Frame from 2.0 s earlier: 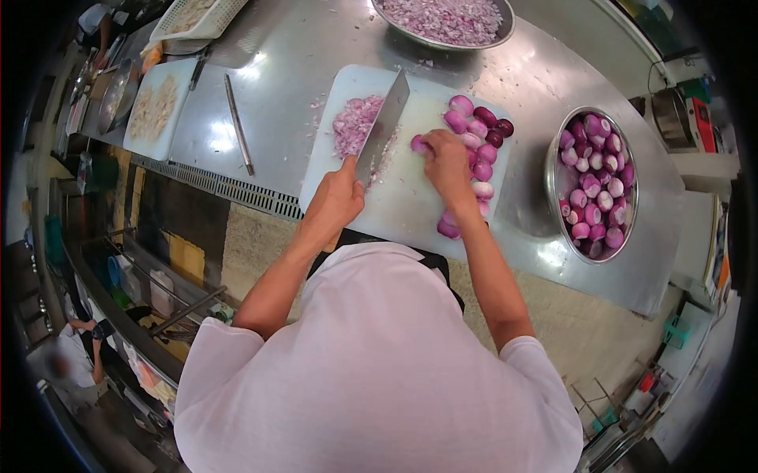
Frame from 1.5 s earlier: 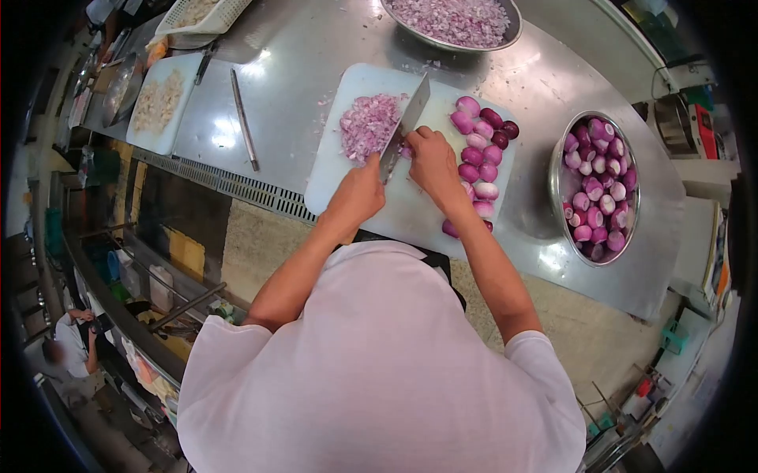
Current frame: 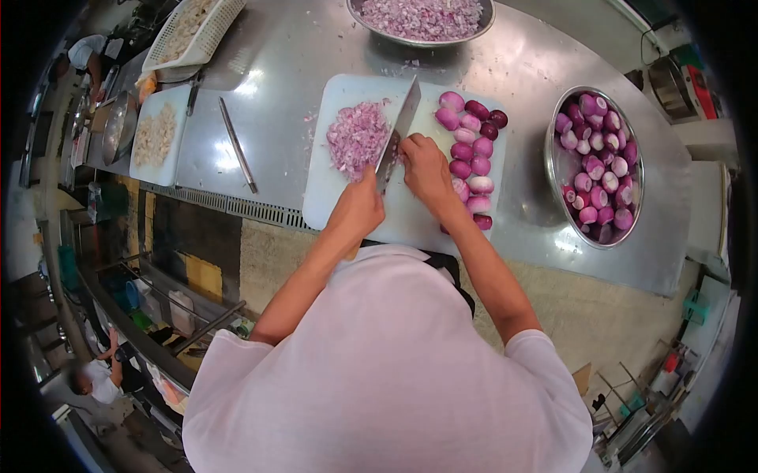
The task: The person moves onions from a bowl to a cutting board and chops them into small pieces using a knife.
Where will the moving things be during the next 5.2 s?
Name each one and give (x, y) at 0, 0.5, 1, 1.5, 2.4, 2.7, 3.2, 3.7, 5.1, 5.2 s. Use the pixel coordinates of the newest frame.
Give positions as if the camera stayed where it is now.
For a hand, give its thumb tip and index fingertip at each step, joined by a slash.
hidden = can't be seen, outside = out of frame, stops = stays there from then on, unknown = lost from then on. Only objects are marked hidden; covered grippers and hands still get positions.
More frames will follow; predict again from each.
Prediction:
left hand: (376, 192)/(371, 176) (375, 191)/(372, 172) (372, 189)/(369, 172) (369, 185)/(370, 169) (372, 182)/(370, 166) (378, 181)/(377, 169) (369, 183)/(366, 164) (381, 183)/(379, 161) (379, 190)/(376, 170) (384, 193)/(379, 174)
right hand: (409, 155)/(403, 148) (412, 155)/(407, 150) (415, 154)/(409, 150) (413, 156)/(411, 151) (407, 155)/(402, 151) (409, 154)/(404, 151) (411, 159)/(406, 156) (410, 164)/(404, 162) (416, 166)/(413, 164) (430, 157)/(429, 154)

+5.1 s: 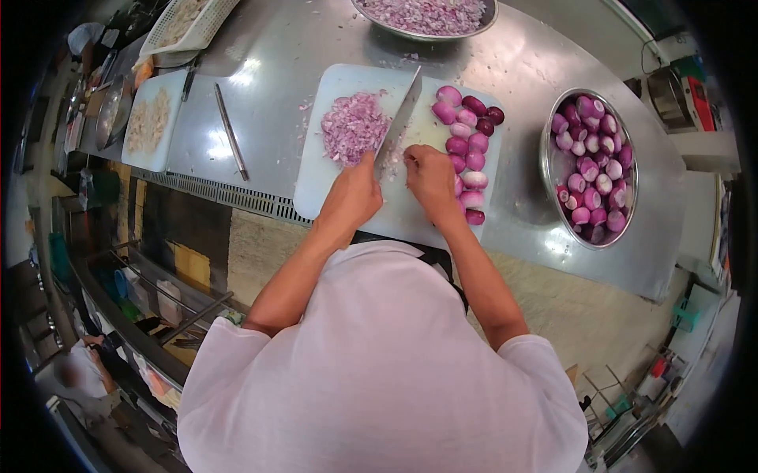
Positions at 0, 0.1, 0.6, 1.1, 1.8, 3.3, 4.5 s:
steel cleaver knife: (398, 121) (405, 125) (383, 185) (364, 176) (375, 140) (389, 135) (391, 129)
peeled red onion: (444, 112) (444, 112) (444, 112) (434, 118) (391, 149) (399, 151) (399, 152)
left hand: (373, 180)/(370, 160) (378, 184)/(374, 165) (337, 223)/(341, 204) (323, 214)/(327, 199) (345, 198)/(342, 188) (363, 192)/(359, 179) (355, 192)/(356, 180)
right hand: (411, 158)/(407, 156) (425, 150)/(424, 147) (470, 113)/(468, 101) (441, 117)/(440, 107) (403, 148)/(396, 139) (408, 146)/(403, 140) (413, 153)/(409, 147)

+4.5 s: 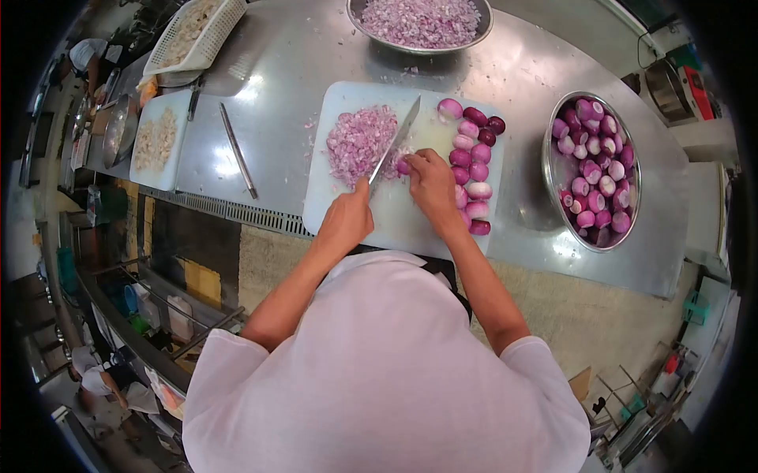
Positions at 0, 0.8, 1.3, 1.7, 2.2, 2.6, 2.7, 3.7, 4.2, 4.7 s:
steel cleaver knife: (394, 144) (408, 147) (409, 147) (392, 149) (398, 154) (403, 157) (405, 160) (404, 187) (392, 191) (385, 144)
peeled red onion: (450, 110) (450, 110) (450, 110) (450, 110) (450, 110) (450, 110) (450, 110) (450, 110) (448, 109) (409, 150)
left hand: (362, 208)/(362, 196) (370, 210)/(371, 189) (372, 211)/(371, 194) (361, 208)/(360, 185) (364, 212)/(366, 188) (365, 215)/(370, 193) (365, 217)/(369, 195) (362, 227)/(364, 211) (350, 227)/(350, 216) (353, 206)/(355, 189)
right hand: (417, 167)/(413, 161) (416, 164)/(409, 159) (414, 166)/(411, 160) (413, 167)/(410, 159) (415, 166)/(411, 159) (416, 165)/(414, 159) (415, 163)/(413, 158) (471, 141)/(469, 136) (452, 105)/(446, 97) (417, 146)/(408, 137)

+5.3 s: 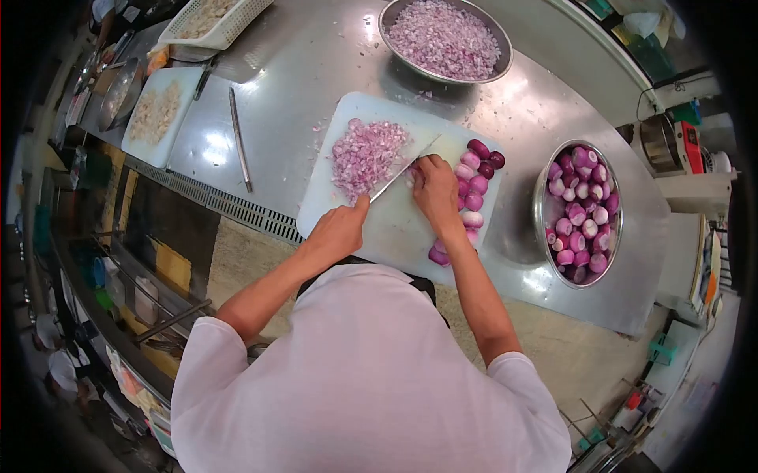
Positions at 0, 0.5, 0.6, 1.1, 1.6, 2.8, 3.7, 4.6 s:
steel cleaver knife: (403, 170) (405, 173) (407, 171) (411, 172) (412, 176) (410, 179) (398, 184) (402, 195)
left hand: (352, 221)/(359, 204) (348, 226)/(356, 210) (353, 228)/(359, 211) (356, 228)/(363, 212) (357, 230)/(364, 214) (358, 229)/(365, 212) (353, 233)/(359, 208) (356, 238)/(362, 217)
right hand: (419, 170)/(418, 162) (420, 171)/(420, 165) (421, 171)/(422, 166) (424, 175)/(425, 172) (426, 178)/(427, 174) (427, 178)/(426, 174) (424, 180)/(422, 176) (429, 185)/(427, 181)

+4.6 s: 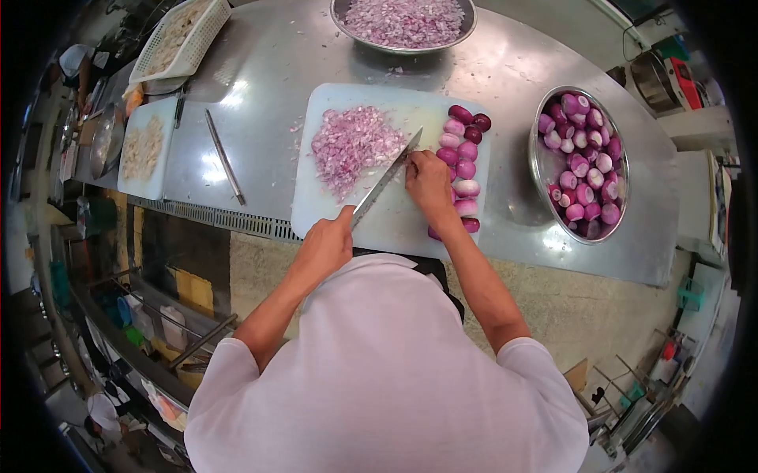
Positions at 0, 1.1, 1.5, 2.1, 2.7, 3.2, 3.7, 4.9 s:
steel cleaver knife: (386, 177) (388, 190) (361, 154) (379, 159) (391, 146) (400, 139) (406, 134) (401, 145)
peeled red onion: hidden (435, 195) (401, 181) (390, 168) stops
left hand: (347, 229)/(350, 207) (350, 235)/(352, 216) (330, 212)/(330, 194) (349, 214)/(349, 198) (359, 199)/(360, 182) (369, 192)/(369, 176) (374, 191)/(374, 178) (363, 200)/(367, 181)
right hand: (414, 162)/(412, 158) (442, 201)/(442, 188) (411, 182)/(412, 169) (400, 167)/(394, 161) (402, 169)/(395, 161) stops

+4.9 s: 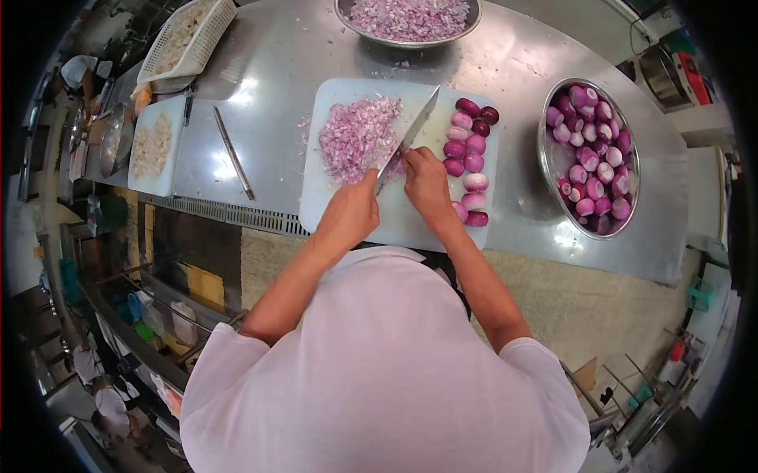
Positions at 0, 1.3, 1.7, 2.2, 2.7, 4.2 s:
steel cleaver knife: (407, 138) (397, 134) (407, 134) (411, 133) (416, 130) (429, 125)
left hand: (370, 193)/(373, 174) (364, 192)/(365, 167) (376, 192)/(378, 169) (379, 190)/(380, 168) (384, 188)/(385, 169) (404, 184)/(401, 164)
right hand: (412, 161)/(407, 159) (410, 165)/(407, 157) (408, 164)/(406, 157) (413, 163)/(410, 160) (416, 163)/(413, 160) (464, 168)/(462, 161)

